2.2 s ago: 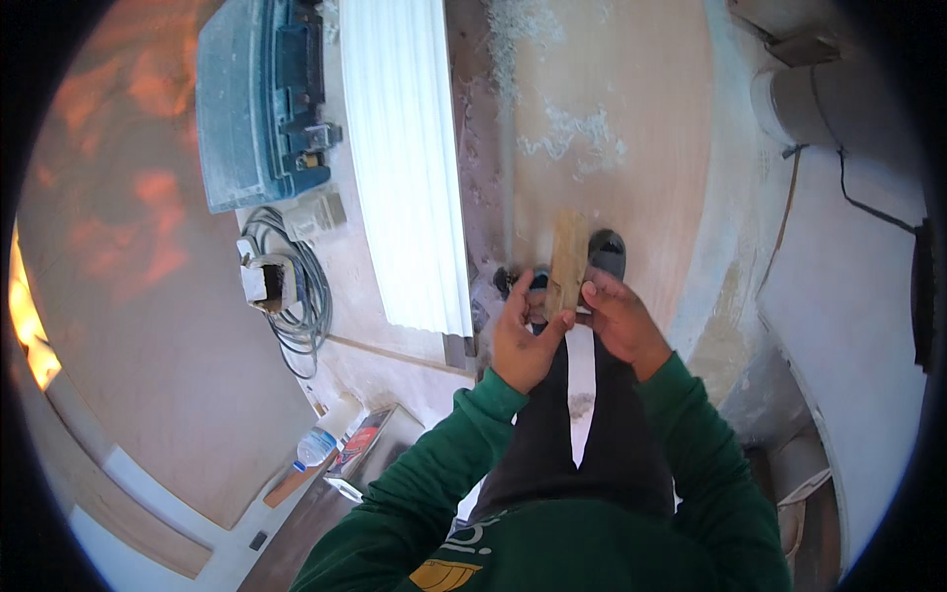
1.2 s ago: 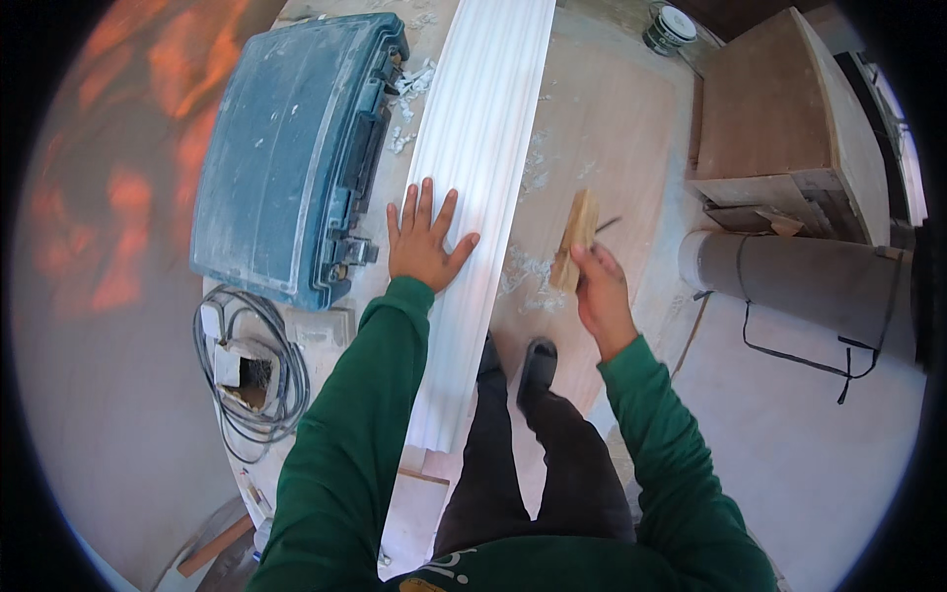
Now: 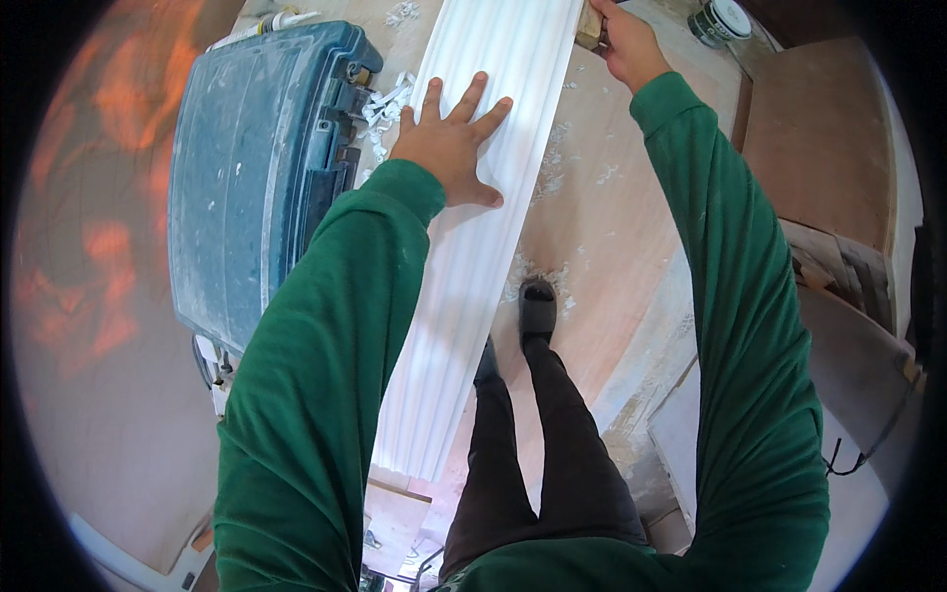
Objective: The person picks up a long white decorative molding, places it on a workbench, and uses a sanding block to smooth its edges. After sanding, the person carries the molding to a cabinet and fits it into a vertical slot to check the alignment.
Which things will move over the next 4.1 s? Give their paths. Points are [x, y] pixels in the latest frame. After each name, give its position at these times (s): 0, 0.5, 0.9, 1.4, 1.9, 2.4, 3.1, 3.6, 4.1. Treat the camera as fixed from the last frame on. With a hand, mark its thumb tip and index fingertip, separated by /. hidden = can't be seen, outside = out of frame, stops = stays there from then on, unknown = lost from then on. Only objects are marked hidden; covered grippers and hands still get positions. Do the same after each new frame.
small wooden hand plane: [590, 24] [586, 38] [582, 54] [566, 96] [553, 161] [507, 302] [539, 250] [534, 171] [528, 214]
long white fluted molding: [485, 133] [480, 141] [476, 146] [472, 153] [475, 197] [469, 189] [460, 178] [461, 208] hidden
right hand: [598, 1]/[581, 4] outside [588, 10]/[571, 9] [573, 67]/[555, 69] [546, 163]/[535, 163] [496, 310]/[495, 297] [537, 255]/[531, 249] [544, 142]/[528, 145] [538, 172]/[523, 172]

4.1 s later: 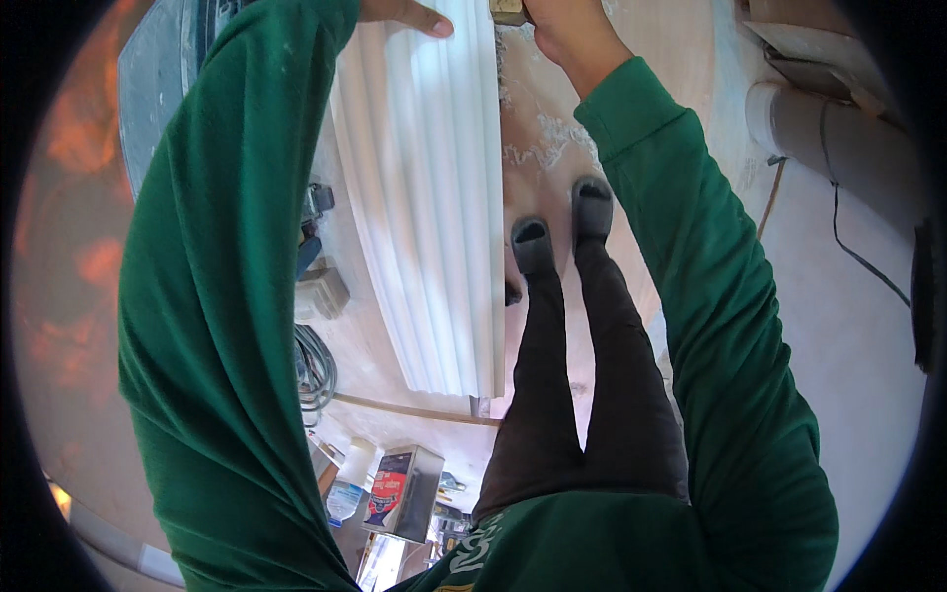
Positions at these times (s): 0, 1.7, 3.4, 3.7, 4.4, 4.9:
small wooden hand plane: [507, 10] [514, 309] [512, 340] [512, 369] [600, 338] [543, 336]
right hand: outside [504, 326]/[510, 309] [503, 361]/[513, 343] [504, 392]/[513, 376] [605, 347]/[594, 329] [552, 363]/[545, 357]

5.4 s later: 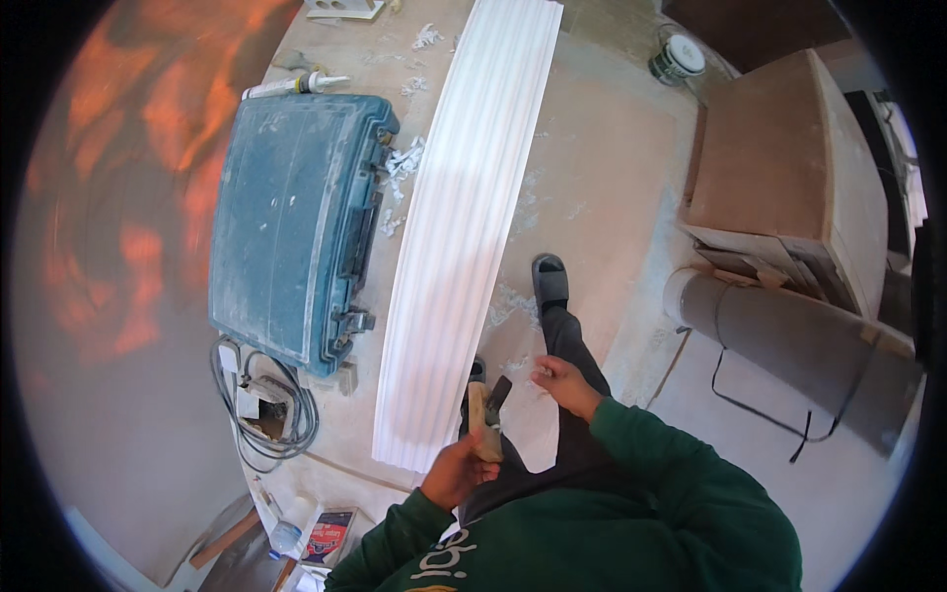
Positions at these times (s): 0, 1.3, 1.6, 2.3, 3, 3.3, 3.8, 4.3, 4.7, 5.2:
small wooden hand plane: [484, 420] [553, 320] [548, 313] [526, 308] [579, 44] [562, 26] stops
left hand: [478, 432]/[493, 444] [551, 326]/[572, 331] [543, 321]/[567, 327] [549, 327]/[539, 331] [478, 140]/[501, 64] [477, 148]/[504, 72] stops
right hand: [534, 372]/[536, 368] [578, 330]/[573, 324] [564, 315]/[565, 328] [556, 293]/[549, 299] [579, 41]/[569, 47] [564, 15]/[558, 20] [562, 24]/[558, 17] [567, 16]/[557, 21] [570, 8]/[558, 12] [568, 3]/[555, 7]

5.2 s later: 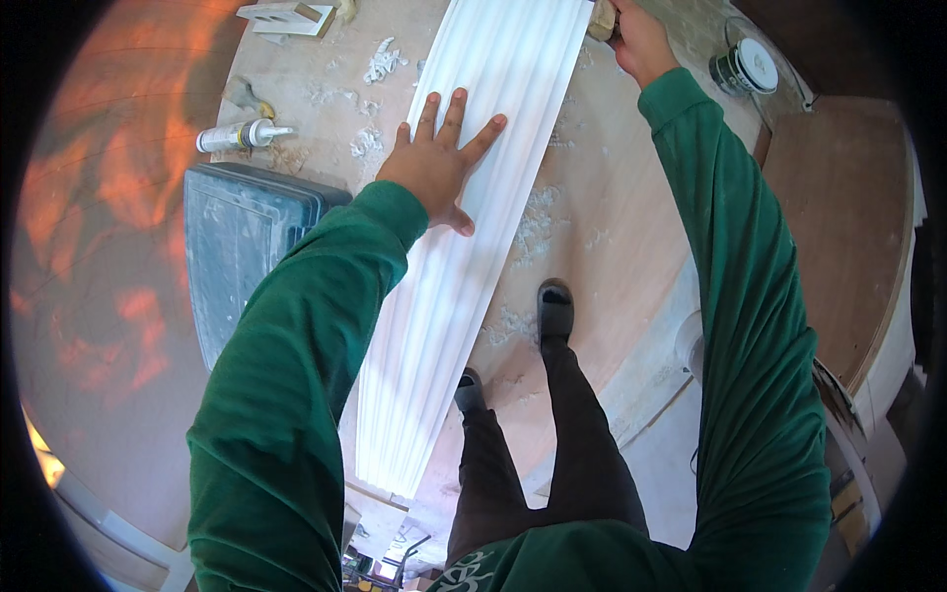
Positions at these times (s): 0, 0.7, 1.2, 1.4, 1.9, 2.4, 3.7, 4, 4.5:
small wooden hand plane: [602, 19] [600, 44] [584, 77] [576, 94] [563, 151] [520, 258] [531, 334] [533, 336] [525, 292]
long white fluted molding: [459, 222] [462, 222] [458, 225] [457, 226] [458, 235] [456, 240] [441, 272] [433, 315] [424, 330]
right hand: outside [609, 0]/[592, 6] [595, 37]/[575, 41] [588, 65]/[570, 71] [557, 144]/[547, 145] [509, 264]/[506, 252] [532, 336]/[524, 331] [537, 340]/[527, 330] [526, 292]/[519, 281]

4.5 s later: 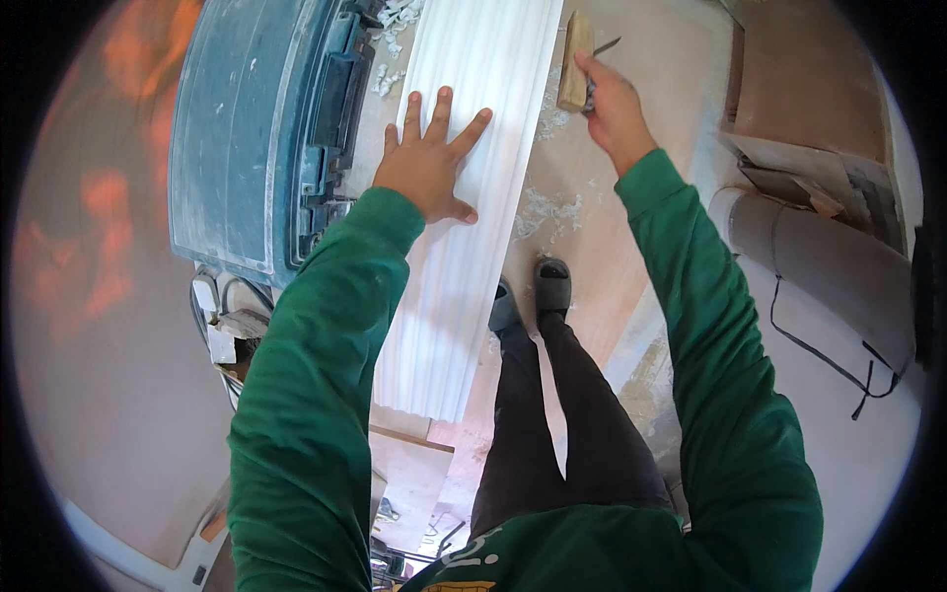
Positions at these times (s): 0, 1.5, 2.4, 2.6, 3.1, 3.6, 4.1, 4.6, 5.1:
small wooden hand plane: [576, 62] [553, 99] [517, 250] [507, 290] [488, 363] [473, 418] [529, 302] [547, 132] [560, 69]
long white fluted molding: [471, 104] [464, 143] [464, 203] [463, 210] [450, 244] [444, 256] [463, 221] [465, 172] [461, 143]
left hand: [462, 219]/[484, 111] [468, 210]/[487, 106] [473, 215]/[479, 101] [471, 212]/[476, 99] [469, 205]/[476, 93] [468, 200]/[476, 89] [470, 209]/[475, 97] [467, 202]/[482, 98] [472, 208]/[485, 102]
right hand: [579, 52]/[566, 58] [559, 69]/[542, 75] [513, 251]/[506, 246] [501, 296]/[499, 288] [479, 374]/[483, 362] [463, 430]/[472, 419] [527, 309]/[522, 302] [558, 104]/[542, 104] [565, 31]/[548, 35]

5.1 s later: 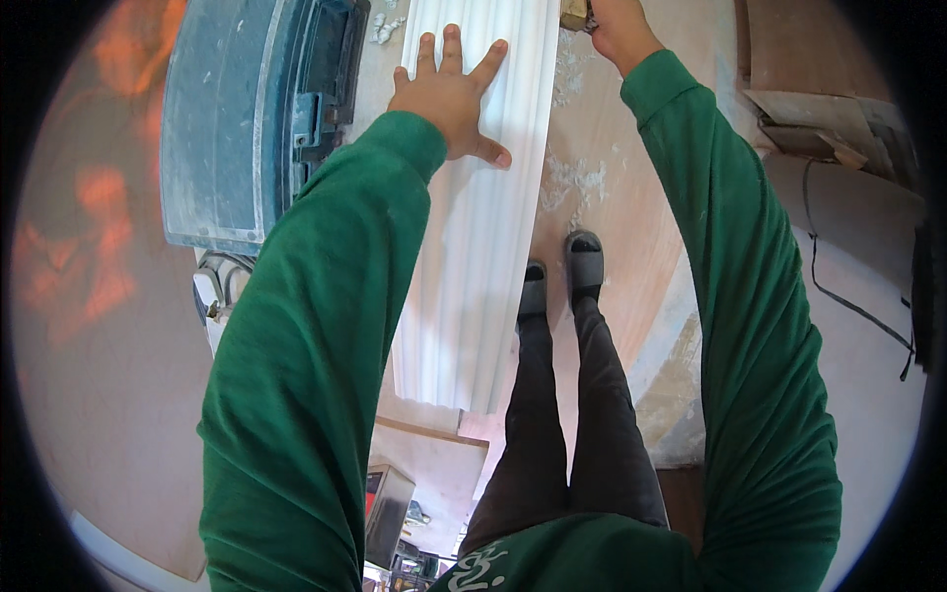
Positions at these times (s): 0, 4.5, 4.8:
small wooden hand plane: [574, 13] [552, 416] [577, 411]
long white fluted molding: [476, 89] [456, 256] [491, 314]
left hand: [494, 159]/[499, 43] [498, 122]/[482, 13] [499, 242]/[485, 248]
right hand: outside [554, 427]/[548, 411] [583, 420]/[574, 403]

